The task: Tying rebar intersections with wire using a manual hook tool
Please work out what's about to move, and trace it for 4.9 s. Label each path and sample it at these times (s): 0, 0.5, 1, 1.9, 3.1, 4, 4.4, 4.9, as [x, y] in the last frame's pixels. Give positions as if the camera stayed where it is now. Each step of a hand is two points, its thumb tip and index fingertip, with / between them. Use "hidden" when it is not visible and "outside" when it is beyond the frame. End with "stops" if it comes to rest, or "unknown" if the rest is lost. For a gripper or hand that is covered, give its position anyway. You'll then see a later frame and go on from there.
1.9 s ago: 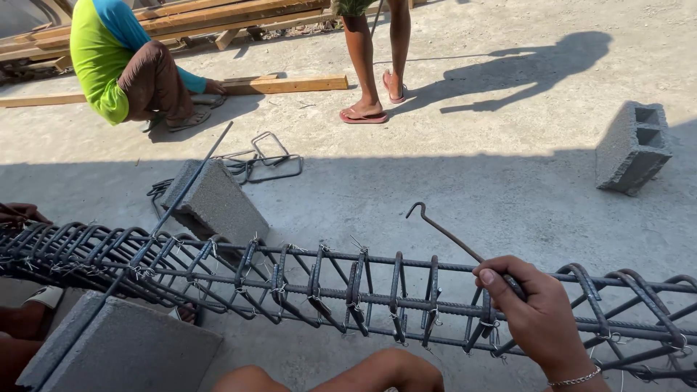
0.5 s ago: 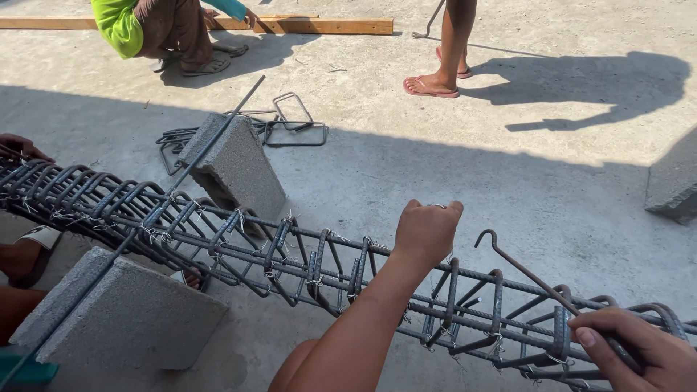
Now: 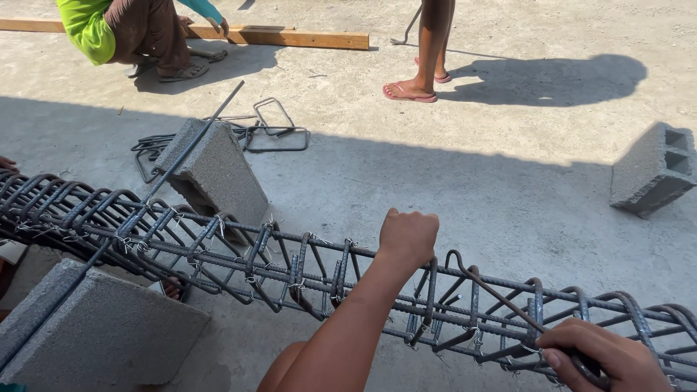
metal rebar tying hook with loop handle: [521, 314] [523, 322] [527, 319] [548, 307] [544, 301] [523, 316] [525, 313] [532, 313]
left hand: [420, 245]/[422, 241] [418, 248]/[421, 245] [419, 242]/[420, 243] [431, 236]/[420, 241] [421, 237]/[420, 239] [431, 234]/[422, 238] stops
right hand: [544, 360]/[542, 351] [554, 364]/[549, 365] [554, 359]/[550, 358] [620, 320]/[594, 325] [594, 325]/[561, 324] [581, 335]/[552, 339] [583, 326]/[551, 337] [599, 321]/[562, 336]

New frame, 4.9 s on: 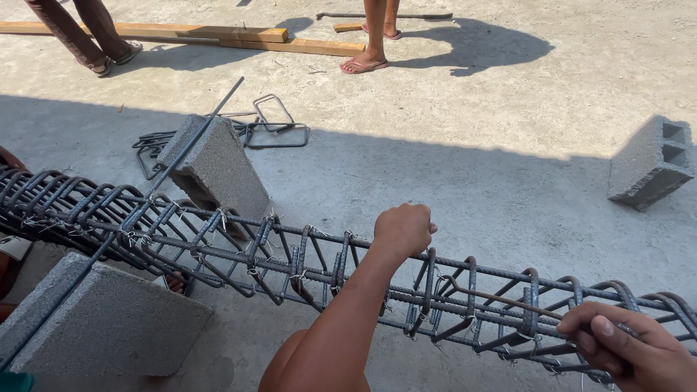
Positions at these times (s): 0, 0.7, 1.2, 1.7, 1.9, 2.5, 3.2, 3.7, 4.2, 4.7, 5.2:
metal rebar tying hook with loop handle: [529, 308] [527, 281] [527, 279] [532, 285] [534, 286] [573, 294] [528, 287] [522, 286] [516, 291] [514, 294] [494, 251]
left hand: [432, 227]/[420, 231] [426, 234]/[422, 238] [441, 241]/[431, 241] [434, 244]/[427, 246] [418, 250]/[426, 247] [420, 254]/[429, 250] [419, 250]/[425, 248] [421, 246]/[423, 244] [416, 249]/[426, 252] [422, 250]/[435, 251] [425, 241]/[436, 243]
right hand: [595, 315]/[558, 331] [591, 318]/[599, 322] [590, 306]/[594, 315] [609, 290]/[594, 314] [605, 291]/[583, 317] [601, 296]/[570, 317] [600, 288]/[592, 317] [596, 285]/[596, 316] [599, 309]/[594, 330] [548, 296]/[538, 328] [525, 237]/[511, 258]

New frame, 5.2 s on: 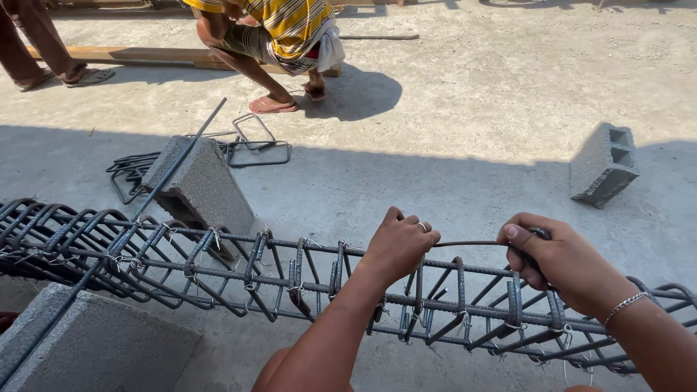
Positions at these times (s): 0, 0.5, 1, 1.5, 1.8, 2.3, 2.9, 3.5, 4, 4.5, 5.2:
metal rebar tying hook with loop handle: [484, 243] [452, 221] [448, 220] [453, 217] [451, 219] [444, 223] [409, 208] [375, 205] [399, 204] [436, 237] [467, 271]
left hand: [418, 240]/[428, 241] [430, 247]/[428, 231] [437, 240]/[433, 242] [440, 243]/[434, 244] [438, 249]/[431, 251] [436, 246]/[436, 241] [415, 239]/[418, 226] [407, 231]/[414, 238] [404, 221]/[408, 210] [463, 258]/[460, 262] [379, 241]/[381, 243]
right hand: [510, 228]/[499, 248] [471, 212]/[477, 222] [453, 217]/[468, 188] [479, 180]/[471, 170] [459, 184]/[422, 180] [451, 174]/[453, 148] [397, 175]/[397, 166] [360, 206]/[339, 174] [471, 284]/[465, 261] [474, 317]/[473, 312] [498, 311]/[493, 304]

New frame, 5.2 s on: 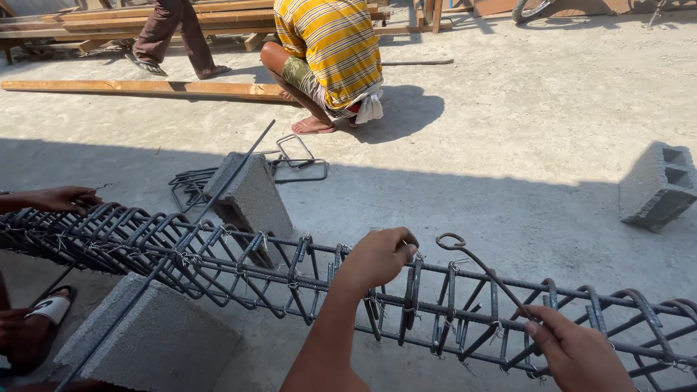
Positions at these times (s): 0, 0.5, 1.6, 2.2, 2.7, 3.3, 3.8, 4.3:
metal rebar tying hook with loop handle: [499, 283] [569, 236] [529, 245] [493, 252] [468, 262] [524, 237] [530, 300] [556, 262]
left hand: [410, 247]/[413, 251] [389, 244]/[379, 251] [391, 234]/[383, 235] [355, 208]/[362, 208] [289, 204]/[297, 200] [382, 222]/[389, 216] [422, 279]/[416, 259] [426, 275]/[430, 241]
right hand: [532, 325]/[527, 318] [574, 298]/[570, 273] [550, 296]/[549, 276] [513, 296]/[512, 266] [505, 286]/[499, 270] [554, 280]/[542, 271] [580, 320]/[578, 322] [607, 296]/[587, 297]

